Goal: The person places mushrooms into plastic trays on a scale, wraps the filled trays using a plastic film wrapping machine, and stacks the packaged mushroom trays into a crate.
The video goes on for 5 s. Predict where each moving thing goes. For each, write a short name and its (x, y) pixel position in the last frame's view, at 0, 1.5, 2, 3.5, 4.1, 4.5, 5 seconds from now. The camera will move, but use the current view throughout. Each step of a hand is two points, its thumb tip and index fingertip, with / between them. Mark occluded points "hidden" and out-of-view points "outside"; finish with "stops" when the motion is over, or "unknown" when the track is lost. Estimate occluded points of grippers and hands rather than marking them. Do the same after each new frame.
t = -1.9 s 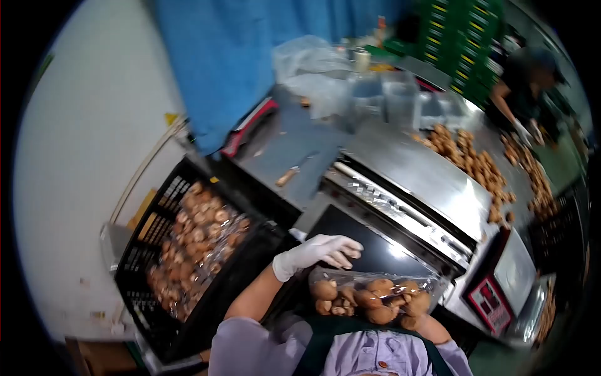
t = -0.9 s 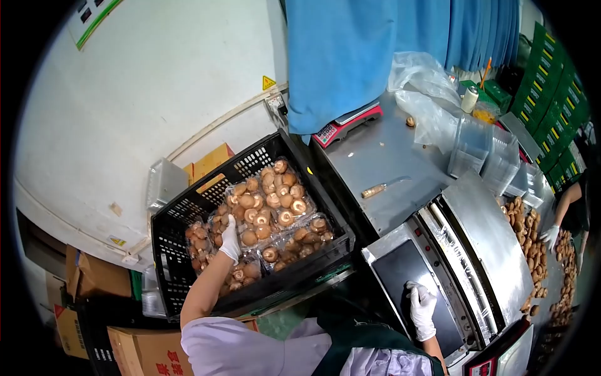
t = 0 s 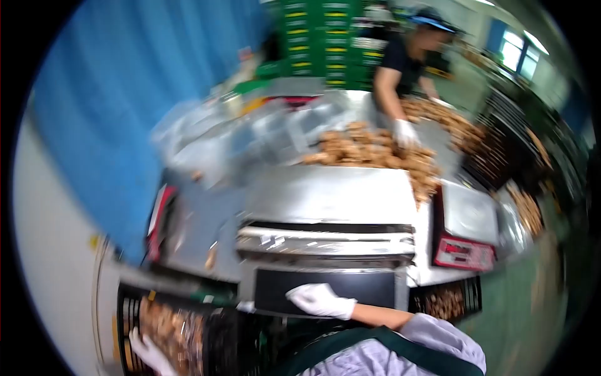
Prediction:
small heap of brown mushrooms: hidden (514, 213) (514, 213) (494, 196) (501, 181) (502, 210) (492, 199)
left hand: (141, 338)/(133, 331) (484, 239)/(485, 235) (500, 194)/(499, 186) (488, 193)/(483, 192) (457, 166)/(453, 159) (497, 203)/(500, 192) (479, 198)/(487, 197)
right hand: (294, 299)/(292, 297) (535, 239)/(530, 239) (531, 227)/(530, 228) (495, 187)/(493, 179) (504, 181)/(499, 183) (515, 218)/(512, 226) (495, 191)/(490, 194)

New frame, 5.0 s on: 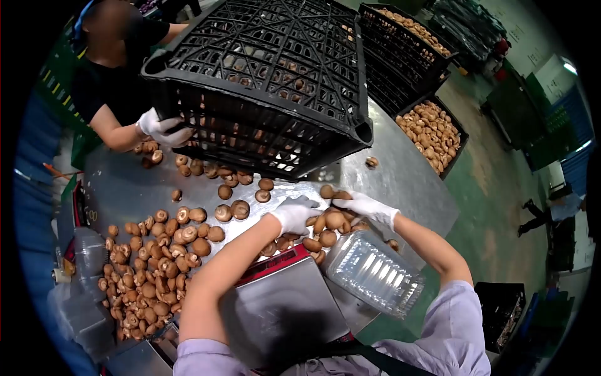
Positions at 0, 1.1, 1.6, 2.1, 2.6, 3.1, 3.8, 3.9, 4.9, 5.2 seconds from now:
clear plastic mushroom tray: hidden hidden hidden hidden hidden hidden (371, 249) (369, 250) (311, 290) (286, 301)
small heap of brown mushrooms: (329, 226) (259, 251) (259, 251) (259, 251) (259, 251) (247, 255) (256, 247) (256, 247) hidden hidden
single brown mushroom: (372, 162) (372, 162) (372, 162) (385, 157) (296, 208) (300, 203) (300, 203) (300, 203) (300, 203) hidden
left hand: (305, 232)/(323, 214) (229, 262)/(225, 242) (213, 327)/(203, 315) (208, 338)/(197, 329) (208, 336)/(196, 325) (207, 346)/(197, 337) (216, 315)/(183, 304) (218, 306)/(191, 293) (203, 317)/(177, 320) (197, 318)/(180, 316)
right hand: (334, 201)/(333, 196) (371, 237)/(369, 229) (291, 223)/(287, 206) (379, 162)/(381, 152) (295, 216)/(289, 195) (283, 252)/(276, 243) (375, 298)/(381, 293) (377, 297)/(379, 293) (345, 353)/(342, 355) (290, 353)/(285, 343)

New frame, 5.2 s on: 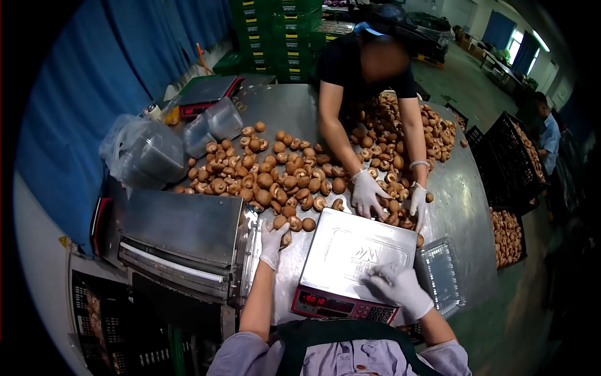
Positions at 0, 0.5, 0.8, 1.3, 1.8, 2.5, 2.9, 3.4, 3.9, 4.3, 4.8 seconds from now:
clear plastic mushroom tray: (372, 259) (356, 263) stops
handful of brown mushrooms: hidden (277, 203) (274, 193) (288, 187) (301, 191) (304, 189) (325, 180) (400, 252) (413, 269) (404, 263) (404, 263)
left hand: (288, 226)/(266, 218) (260, 203)/(278, 199) (263, 194)/(287, 189) (271, 188)/(290, 187) (278, 185)/(294, 187) (275, 182)/(292, 183) (289, 170)/(306, 166) (360, 249)/(361, 240) (347, 257)/(345, 235) (302, 238)/(282, 215) (306, 222)/(300, 206)
right hand: (371, 281)/(374, 271) (299, 160)/(307, 150) (287, 167)/(294, 160) (290, 188)/(295, 175) (291, 189)/(293, 166) (294, 193)/(286, 175) (312, 185)/(303, 163) (366, 260)/(372, 240) (392, 271)/(402, 254) (398, 272)/(406, 259) (398, 272)/(407, 258)

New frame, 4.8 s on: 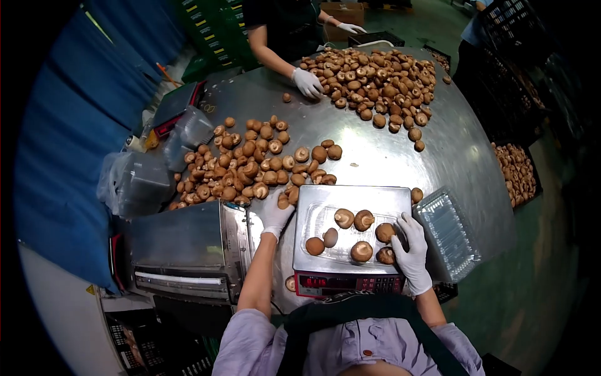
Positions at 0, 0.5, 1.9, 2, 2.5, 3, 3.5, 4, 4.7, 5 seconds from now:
few brown mushrooms: (286, 198) (341, 221) (321, 210) (321, 210) (321, 210) (321, 210) (322, 209) (334, 223) (322, 214) (311, 211)
single brown mushroom: hidden hidden (293, 219) (290, 215) (363, 230) (370, 232) (373, 234) stops
left hand: (292, 204)/(282, 189) (346, 239)/(344, 206) (297, 223)/(291, 209) (297, 220)/(292, 207) (353, 240)/(368, 226) (276, 218)/(270, 208) (320, 205)/(315, 184) (341, 239)/(343, 213) (333, 225)/(321, 200) (302, 205)/(303, 190)

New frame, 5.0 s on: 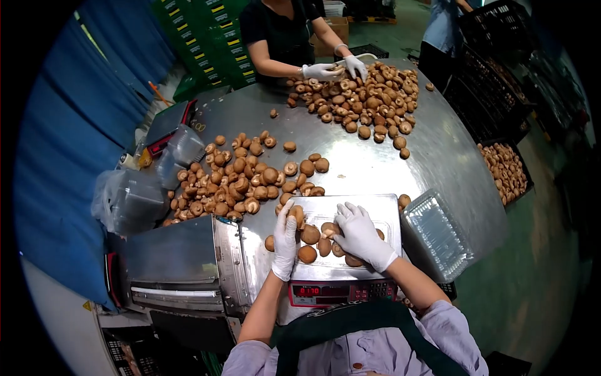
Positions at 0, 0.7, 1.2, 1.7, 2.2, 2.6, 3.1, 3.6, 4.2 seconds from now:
clear plastic mushroom tray: (340, 243) (340, 243) (340, 243) (340, 243) (339, 243) (236, 252) (171, 256) (160, 264) (160, 264)
handful of brown mushrooms: (332, 244) (333, 244) (345, 245) (345, 245) hidden hidden hidden hidden hidden
sheet of clear plastic film: hidden hidden hidden hidden hidden hidden (184, 293) (189, 289) (162, 311)
left hand: (291, 215)/(292, 202) (327, 221)/(322, 210) (306, 215)/(308, 207) (269, 236)/(270, 230) (290, 244)/(291, 242) (198, 255)/(200, 252) (149, 259)/(151, 257) (144, 296)/(148, 293) (105, 308)/(107, 308)
right hand: (335, 235)/(337, 221) (342, 243)/(343, 235) (367, 223)/(369, 217) (415, 235)/(417, 225) (388, 243)/(392, 245) (290, 250)/(298, 252) (200, 249)/(209, 251) (208, 302)/(198, 293) (187, 350)/(193, 350)

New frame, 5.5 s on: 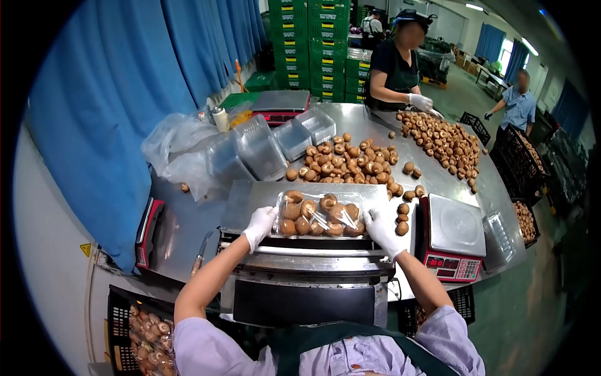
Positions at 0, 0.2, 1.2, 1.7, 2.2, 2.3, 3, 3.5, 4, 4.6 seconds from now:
clear plastic mushroom tray: (320, 215) (319, 279) (329, 334) (326, 340) (300, 353) (300, 352) outside (156, 368) hidden hidden
left hand: (277, 209)/(275, 220) (263, 272)/(267, 275) (304, 336)/(319, 332) (309, 353)/(330, 349) (269, 323)/(271, 322) (252, 328)/(260, 328) outside outside (138, 274)/(134, 267) (407, 259)/(408, 253)
right hand: (364, 214)/(367, 217) (371, 275)/(374, 274) (359, 308)/(345, 315) (341, 309)/(318, 312) (306, 339)/(281, 339) (300, 347)/(279, 346) (296, 311)/(294, 312) (290, 315)/(289, 314) (354, 281)/(352, 274) (494, 246)/(499, 241)

